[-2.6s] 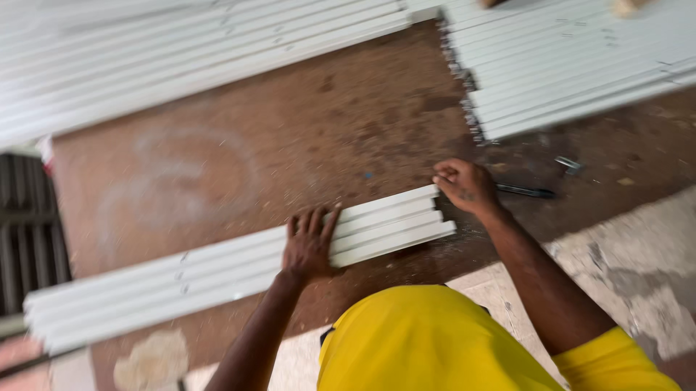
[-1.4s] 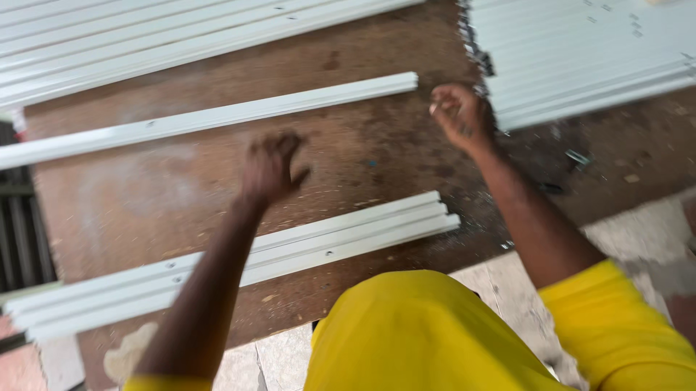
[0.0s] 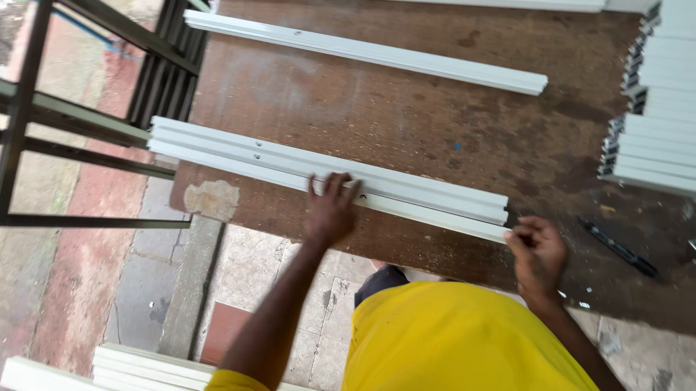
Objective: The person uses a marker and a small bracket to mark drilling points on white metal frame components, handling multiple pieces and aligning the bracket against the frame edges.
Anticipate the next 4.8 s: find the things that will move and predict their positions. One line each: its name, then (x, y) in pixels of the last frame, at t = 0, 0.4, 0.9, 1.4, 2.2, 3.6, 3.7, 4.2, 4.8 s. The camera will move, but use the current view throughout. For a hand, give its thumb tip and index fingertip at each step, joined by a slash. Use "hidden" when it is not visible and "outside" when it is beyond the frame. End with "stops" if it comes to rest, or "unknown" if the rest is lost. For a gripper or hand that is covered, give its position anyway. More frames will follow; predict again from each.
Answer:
white metal profile: (324, 189) (159, 142) (293, 217) (322, 201) (335, 195) (407, 197) (412, 197) (424, 199) (430, 199)
black marker: (618, 249) (618, 249) (618, 249) (618, 249) (671, 205) outside outside outside outside
small metal bracket: (692, 248) (692, 248) (692, 248) (692, 248) (692, 248) outside outside outside outside
left hand: (355, 211)/(362, 183) (130, 19)/(69, 2) (241, 205)/(246, 208) (310, 204)/(272, 191) (462, 215)/(476, 155) (643, 244)/(651, 219) (657, 246)/(666, 222) (691, 252)/(691, 240) (695, 251)/(683, 238)
right hand: (507, 233)/(522, 217) (589, 219)/(604, 209) (454, 237)/(443, 208) (459, 238)/(467, 224) (676, 204)/(687, 197) outside outside outside outside

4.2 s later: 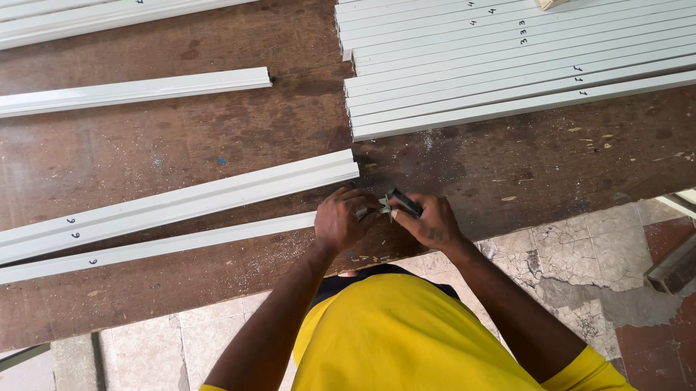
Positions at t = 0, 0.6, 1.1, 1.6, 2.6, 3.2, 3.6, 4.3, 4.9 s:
white metal profile: (176, 214) (176, 214) (176, 214) (176, 214) (176, 214) (176, 214) (176, 214) (167, 221) (188, 230)
black marker: (406, 202) (424, 181) (430, 131) (413, 42) (402, 205) (396, 205) (418, 190) (435, 194) (398, 187)
small metal bracket: (385, 207) (382, 207) (382, 207) (381, 209) (380, 206) (381, 205) (385, 203) (417, 189) (374, 196)
left hand: (380, 215)/(379, 205) (381, 214)/(373, 206) (381, 216)/(375, 204) (381, 216)/(374, 204) (381, 216)/(373, 203) (384, 221)/(371, 198) (379, 218)/(371, 200) (326, 188)/(322, 164) (375, 204)/(370, 193)
right hand: (395, 214)/(395, 203) (423, 186)/(413, 186) (426, 140)/(417, 148) (405, 57)/(402, 57) (392, 208)/(392, 198) (388, 211)/(386, 200) (399, 195)/(398, 188) (421, 199)/(427, 188) (386, 196)/(384, 183)

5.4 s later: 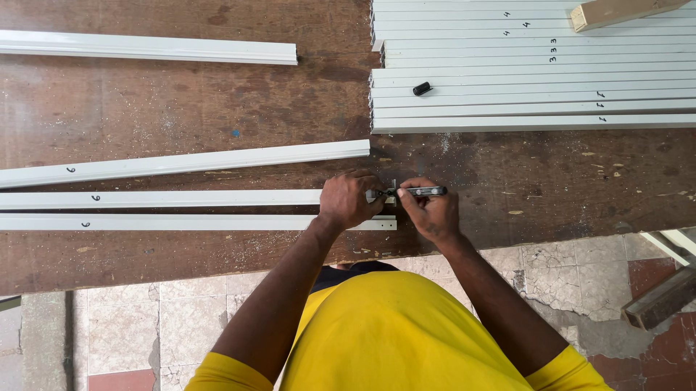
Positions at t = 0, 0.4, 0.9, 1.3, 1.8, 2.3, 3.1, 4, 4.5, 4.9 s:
black marker: (420, 191) (407, 192) (433, 164) (429, 178) (401, 165) (434, 163) (420, 161) (431, 166) (415, 172) (412, 175)
small metal bracket: (383, 194) (382, 194) (383, 187) (407, 179) (384, 169) (388, 167) (390, 168) (409, 163) (397, 172) (393, 173)
left hand: (380, 198)/(380, 191) (383, 197)/(380, 189) (379, 193)/(377, 182) (371, 181)/(370, 169) (385, 175)/(382, 161) (389, 174)/(388, 164) (389, 177)/(387, 165) (377, 181)/(363, 149) (361, 179)/(362, 157) (357, 181)/(363, 158)
right hand: (403, 190)/(403, 187) (396, 197)/(392, 187) (407, 165)/(412, 164) (412, 187)/(415, 175) (396, 173)/(399, 156) (412, 161)/(412, 158) (402, 170)/(400, 157) (412, 170)/(419, 162) (401, 179)/(409, 170) (403, 180)/(401, 170)

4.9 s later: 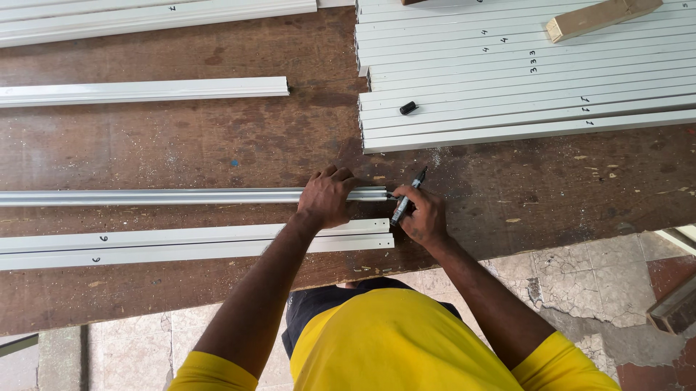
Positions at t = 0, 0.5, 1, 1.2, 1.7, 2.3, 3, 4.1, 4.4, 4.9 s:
white metal profile: (194, 234) (194, 234) (194, 234) (194, 234) (194, 234) (194, 234) (194, 234) (200, 213) (202, 213) (196, 211)
black marker: (408, 197) (405, 194) (424, 185) (413, 183) (396, 180) (385, 187) (441, 199) (420, 217) (411, 217) (422, 210)
small metal bracket: (389, 195) (383, 193) (377, 187) (376, 189) (375, 187) (395, 188) (422, 190) (400, 213) (382, 210) (383, 210)
left hand: (355, 204)/(360, 182) (355, 205)/(359, 179) (388, 209)/(385, 178) (388, 209)/(386, 179) (386, 203)/(379, 174) (383, 202)/(376, 178) (361, 192)/(368, 173) (362, 222)/(361, 197) (381, 225)/(375, 191) (394, 230)/(387, 196)
right hand: (399, 202)/(397, 193) (394, 203)/(391, 192) (409, 182)/(402, 172) (395, 182)/(395, 182) (387, 190)/(382, 179) (376, 190)/(383, 183) (431, 195)/(434, 185) (410, 221)/(412, 209) (405, 223)/(401, 207) (403, 208)/(403, 205)

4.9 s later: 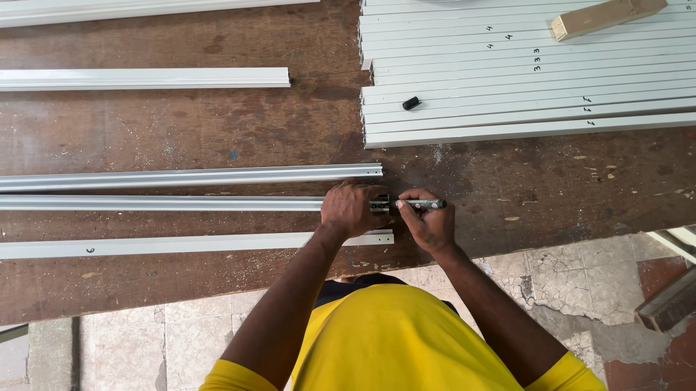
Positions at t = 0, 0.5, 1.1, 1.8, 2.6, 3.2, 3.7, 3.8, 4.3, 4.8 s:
white metal profile: (196, 243) (196, 243) (196, 243) (196, 243) (195, 226) (192, 225) (193, 223) (194, 223) (192, 223) (189, 227)
black marker: (420, 204) (392, 204) (404, 190) (457, 200) (420, 219) (429, 222) (399, 224) (399, 223) (404, 218) (414, 230)
small metal bracket: (381, 204) (376, 205) (376, 200) (432, 197) (398, 219) (383, 219) (380, 219) (380, 219) (388, 219) (396, 218)
left hand: (392, 224)/(385, 190) (384, 217)/(381, 189) (385, 223)/(377, 191) (370, 223)/(371, 195) (369, 233)/(365, 209) (391, 240)/(391, 208) (387, 236)/(388, 207) (388, 237)/(387, 208) (377, 230)/(385, 206) (374, 237)/(386, 194)
right hand: (401, 203)/(401, 200) (388, 209)/(382, 199) (385, 188)/(396, 196) (437, 207)/(444, 198) (407, 229)/(410, 219) (412, 215)/(408, 213) (391, 227)/(391, 218) (393, 226)/(390, 216) (389, 220)/(400, 220) (410, 227)/(414, 220)

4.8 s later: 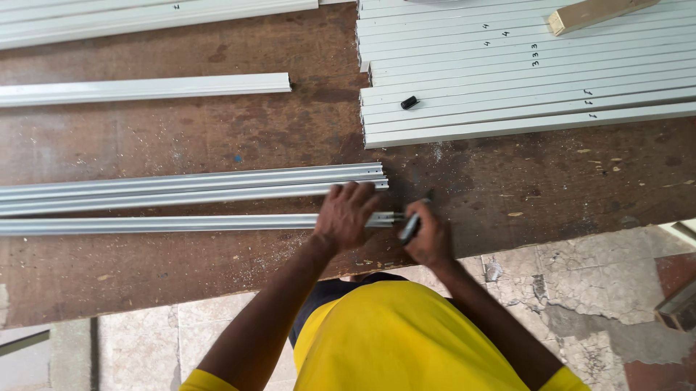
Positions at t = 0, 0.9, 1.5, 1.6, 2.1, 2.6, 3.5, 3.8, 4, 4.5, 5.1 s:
white metal profile: (189, 180) (227, 181) outside (6, 78) (72, 207) (94, 193) (184, 179) stops
white metal profile: (193, 195) (228, 194) outside outside (72, 222) (94, 207) (184, 193) stops
white metal profile: (195, 224) (239, 204) (34, 93) (70, 110) (110, 239) (123, 223) (176, 209) (177, 212) (182, 213) (189, 211) (192, 227)
black marker: (412, 225) (413, 202) (331, 163) (280, 168) (290, 181) (280, 183) (390, 175) (390, 174) (388, 174) (468, 223) (488, 176)
small metal bracket: (396, 216) (464, 195) (464, 195) (464, 195) (464, 195) (464, 195) (464, 195) (464, 195) (464, 195) (464, 195) (472, 198)
left hand: (373, 232)/(383, 190) (264, 220)/(262, 162) outside outside (6, 251)/(29, 215) (74, 226)/(65, 229) (345, 207)/(341, 178) (348, 210)/(344, 180) (349, 210)/(344, 181) (352, 211)/(351, 186) (363, 229)/(361, 207)
right hand: (408, 222)/(412, 215) (392, 202)/(418, 175) (299, 170)/(317, 129) (256, 195)/(268, 138) (286, 222)/(265, 171) (278, 227)/(256, 172) (370, 189)/(375, 181) (369, 189)/(374, 188) (371, 187)/(375, 188) (461, 257)/(461, 247) (467, 204)/(474, 191)

